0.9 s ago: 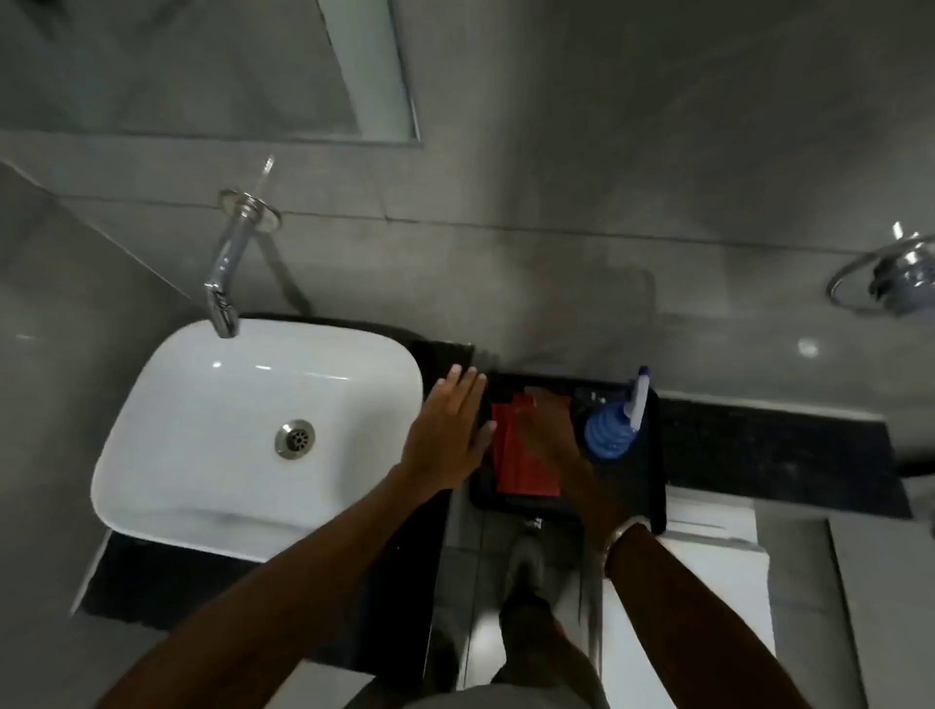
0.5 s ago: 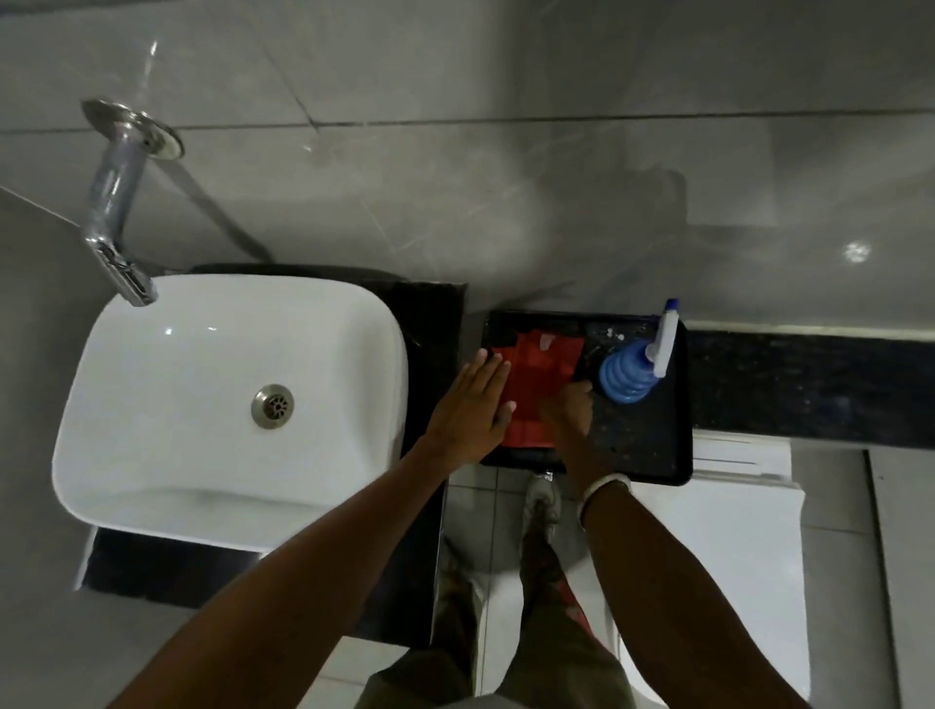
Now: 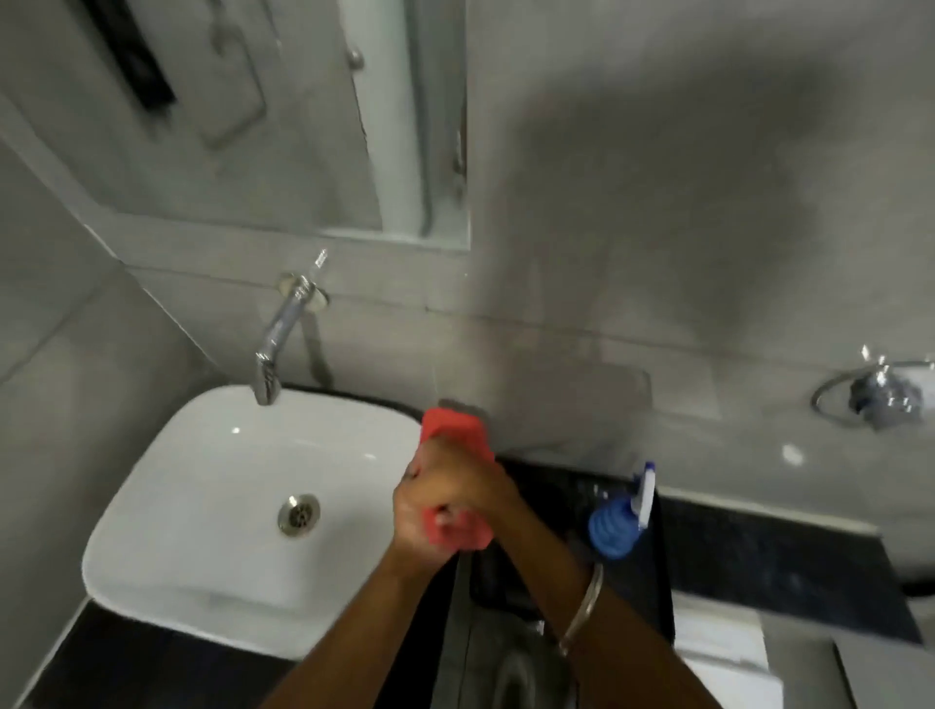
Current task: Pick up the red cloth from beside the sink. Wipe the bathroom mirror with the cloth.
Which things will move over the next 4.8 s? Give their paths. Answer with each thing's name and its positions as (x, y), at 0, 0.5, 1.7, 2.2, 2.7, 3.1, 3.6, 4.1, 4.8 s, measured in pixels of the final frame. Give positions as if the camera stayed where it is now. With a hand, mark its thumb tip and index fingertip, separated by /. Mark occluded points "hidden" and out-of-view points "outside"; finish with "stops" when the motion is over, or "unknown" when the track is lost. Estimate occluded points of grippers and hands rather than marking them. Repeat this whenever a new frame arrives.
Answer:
red cloth: (447, 428) (190, 92) outside hidden outside (435, 208) outside hidden hidden

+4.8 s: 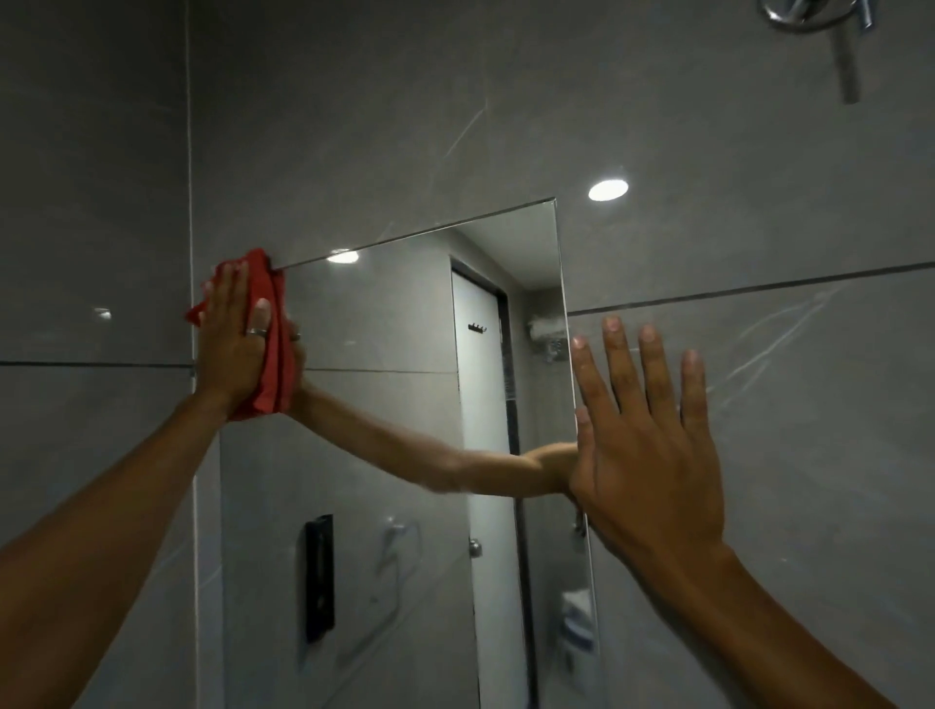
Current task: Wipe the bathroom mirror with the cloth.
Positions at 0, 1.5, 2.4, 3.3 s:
red cloth: (251, 333) outside (520, 380) outside
left hand: (259, 302)/(236, 267) outside/(422, 692) (581, 379)/(544, 323) outside
right hand: (577, 416)/(599, 336) (643, 641)/(637, 568) (721, 632)/(702, 551) outside

